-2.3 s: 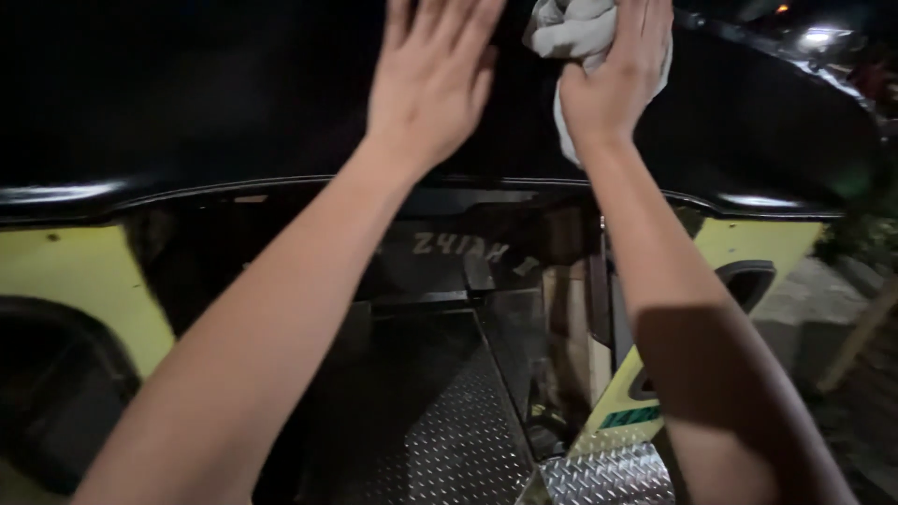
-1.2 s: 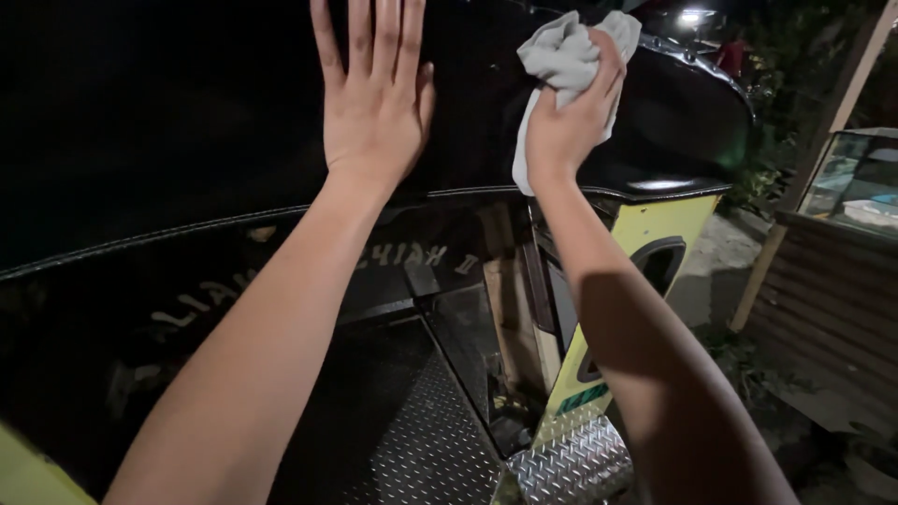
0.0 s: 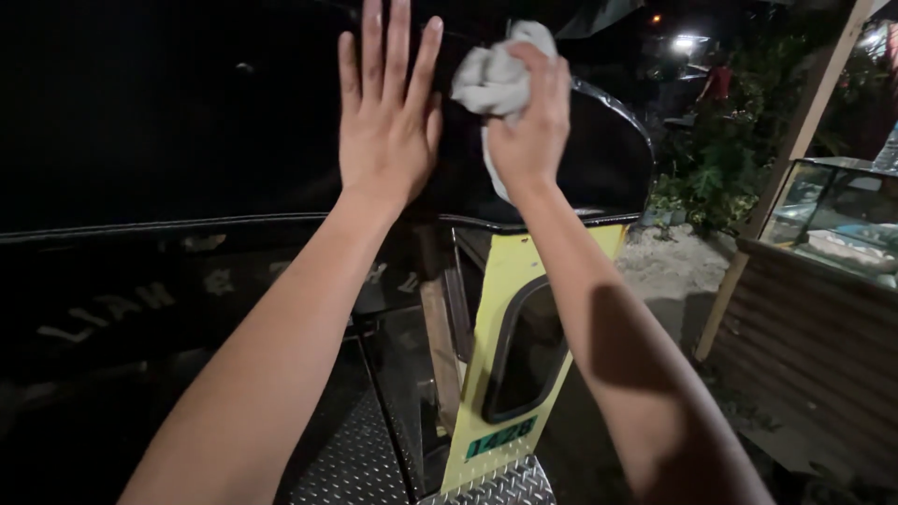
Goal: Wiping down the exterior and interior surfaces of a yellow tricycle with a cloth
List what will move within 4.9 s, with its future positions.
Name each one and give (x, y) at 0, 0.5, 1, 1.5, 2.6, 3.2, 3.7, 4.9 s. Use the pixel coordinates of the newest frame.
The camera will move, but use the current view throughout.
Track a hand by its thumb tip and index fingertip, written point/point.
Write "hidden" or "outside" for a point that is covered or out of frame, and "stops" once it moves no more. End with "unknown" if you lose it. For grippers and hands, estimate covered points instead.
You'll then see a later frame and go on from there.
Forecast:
white cleaning cloth: (508, 84) (539, 92) (509, 115) (535, 138) (464, 157) (377, 141) (262, 152) (464, 173)
left hand: (439, 96)/(437, 18) (438, 92)/(432, 21) (432, 100)/(426, 28) (444, 123)/(444, 56) (343, 154)/(350, 97) (213, 164)/(193, 92) (133, 181)/(114, 113) (384, 178)/(378, 119)
right hand: (505, 113)/(508, 52) (529, 114)/(548, 65) (497, 147)/(503, 91) (519, 159)/(550, 116) (434, 168)/(458, 126) (348, 148)/(358, 106) (232, 184)/(206, 128) (458, 198)/(457, 145)

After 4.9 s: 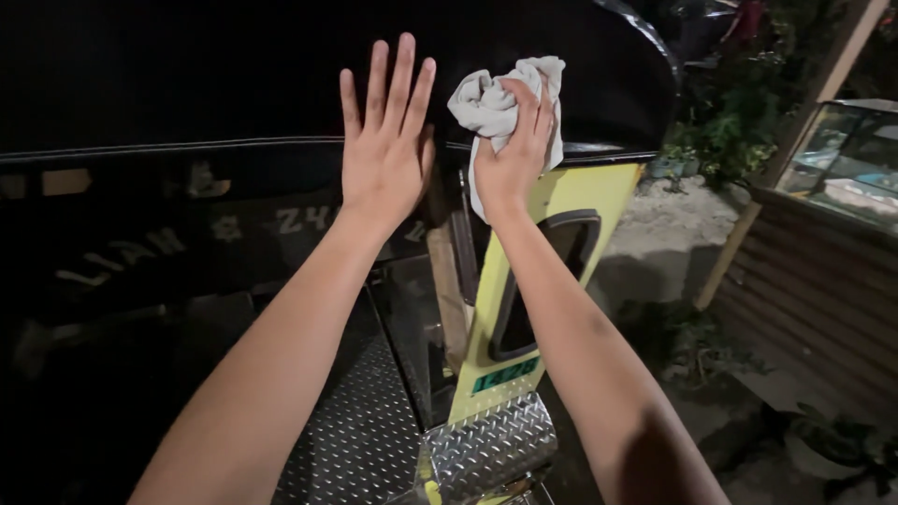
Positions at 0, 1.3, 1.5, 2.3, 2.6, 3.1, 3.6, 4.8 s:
white cleaning cloth: (508, 115) (528, 194) (524, 212) (550, 241) (553, 239) (541, 262) (533, 285) (525, 312)
left hand: (434, 119)/(433, 58) (502, 182)/(497, 131) (503, 196)/(506, 148) (526, 229)/(534, 190) (528, 230)/(537, 191) (531, 230)/(540, 191) (533, 232)/(542, 192) (535, 276)/(537, 237)
right hand: (500, 141)/(504, 86) (512, 198)/(539, 166) (498, 224)/(527, 189) (536, 249)/(574, 220) (531, 254)/(567, 224) (526, 264)/(557, 245) (524, 288)/(553, 274) (508, 315)/(534, 302)

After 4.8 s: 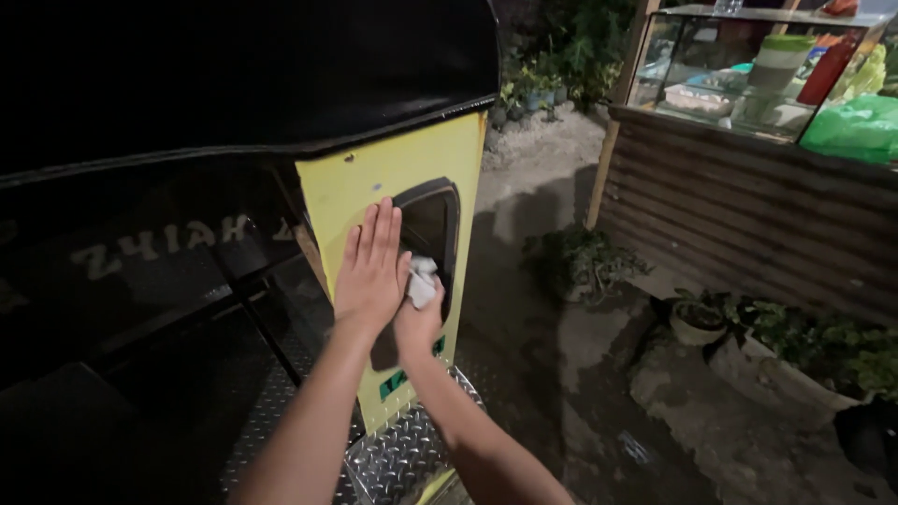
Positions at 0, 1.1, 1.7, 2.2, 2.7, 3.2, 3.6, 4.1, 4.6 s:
white cleaning cloth: (421, 285) (426, 325) (422, 326) (419, 318) (387, 227) (373, 263) (384, 254) (382, 226) (432, 167)
left hand: (412, 250)/(399, 207) (406, 309)/(404, 277) (405, 316)/(403, 284) (399, 339)/(394, 304) (369, 304)/(356, 275) (315, 234)/(308, 196) (353, 232)/(349, 190) (360, 221)/(353, 172) (415, 213)/(413, 162)
right hand: (404, 294)/(428, 272) (418, 324)/(436, 313) (420, 326)/(442, 311) (415, 312)/(441, 292) (371, 251)/(386, 208) (344, 307)/(339, 261) (334, 268)/(347, 229) (356, 223)/(360, 197) (415, 178)/(439, 141)

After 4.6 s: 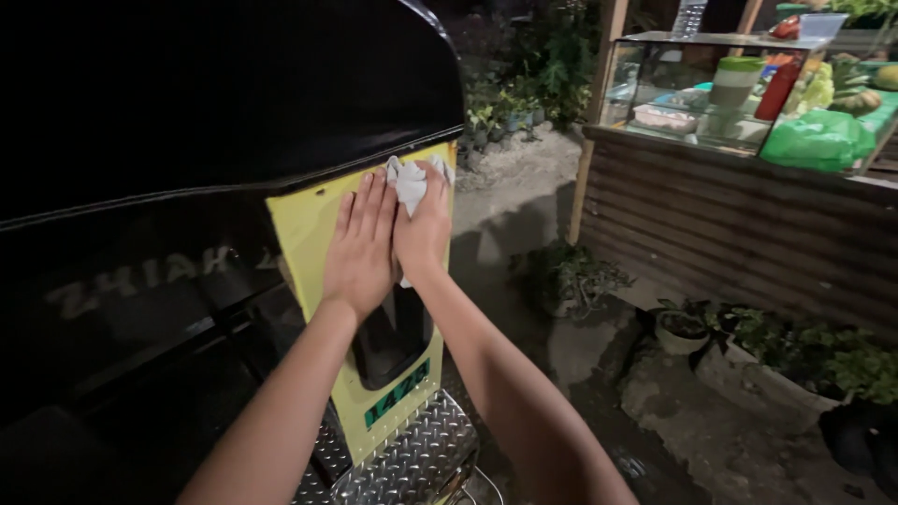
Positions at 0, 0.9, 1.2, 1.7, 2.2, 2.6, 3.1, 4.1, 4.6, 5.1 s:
white cleaning cloth: (414, 189) (438, 228) (435, 253) (432, 253) (433, 250) (436, 293) (436, 306) (428, 347) (415, 298) (399, 342)
left hand: (398, 233)/(395, 186) (407, 216)/(408, 172) (408, 214)/(404, 170) (416, 211)/(410, 165) (411, 210)/(404, 164) (415, 207)/(408, 161) (412, 207)/(408, 163) (423, 261)/(433, 225) (407, 272)/(423, 236) (381, 272)/(387, 237)
right hand: (398, 200)/(419, 165) (441, 214)/(453, 189) (439, 236)/(449, 218) (438, 239)/(457, 217) (432, 239)/(451, 216) (437, 274)/(454, 257) (437, 290)/(452, 274) (435, 330)/(451, 323) (393, 313)/(416, 283) (394, 337)/(412, 320)

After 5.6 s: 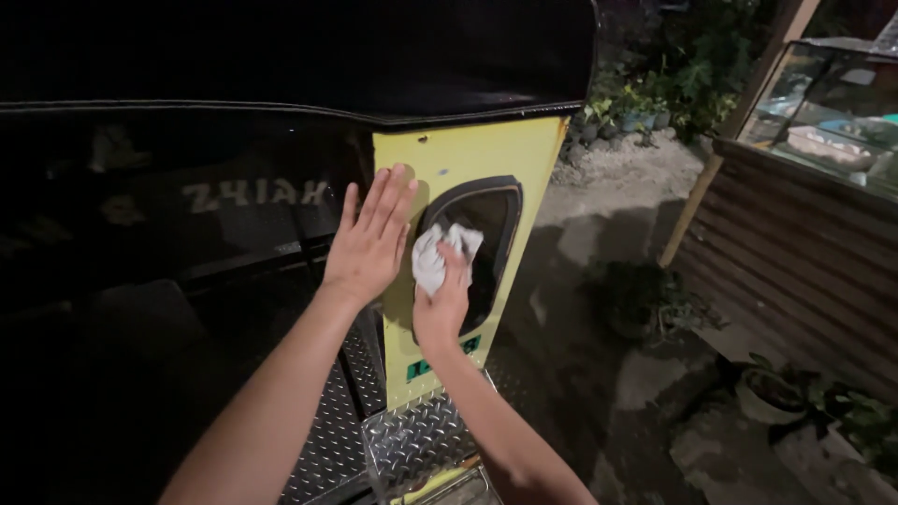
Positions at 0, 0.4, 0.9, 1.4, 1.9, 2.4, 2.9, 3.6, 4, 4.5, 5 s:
white cleaning cloth: (443, 257) (407, 97) (231, 3) outside outside outside outside outside outside outside hidden
left hand: (410, 219)/(416, 177) (338, 187)/(344, 131) (50, 57)/outside outside outside outside outside outside unknown
right hand: (428, 279)/(438, 242) (384, 124)/(396, 80) (211, 59)/outside outside outside outside outside outside unknown

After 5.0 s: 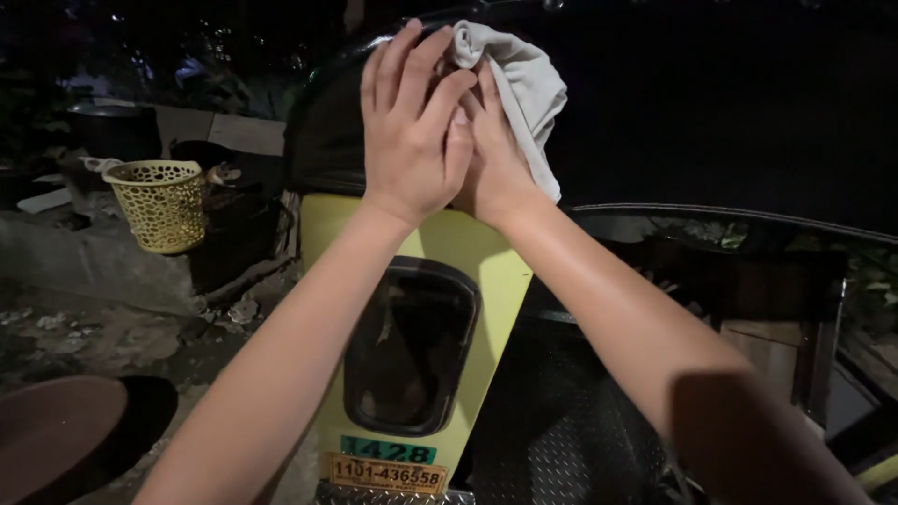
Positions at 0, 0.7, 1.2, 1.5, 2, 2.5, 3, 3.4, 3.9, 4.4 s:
white cleaning cloth: (515, 95) (495, 145) (426, 225) (437, 239) (430, 242) (434, 323) (431, 350) (423, 302) (416, 360) (418, 371)
left hand: (466, 109)/(474, 79) (516, 193)/(501, 128) (435, 244)/(410, 202) (442, 267)/(436, 224) (440, 271)/(418, 229) (432, 338)/(436, 316) (427, 365)/(438, 338) (415, 327)/(403, 295) (412, 377)/(416, 345) (415, 378)/(425, 353)
right hand: (409, 136)/(410, 71) (538, 159)/(510, 115) (468, 181)/(455, 128) (480, 206)/(444, 167) (465, 248)/(435, 212) (464, 249)/(428, 210) (441, 270)/(425, 224) (447, 278)/(430, 243) (448, 297)/(425, 264) (447, 298)/(422, 264)

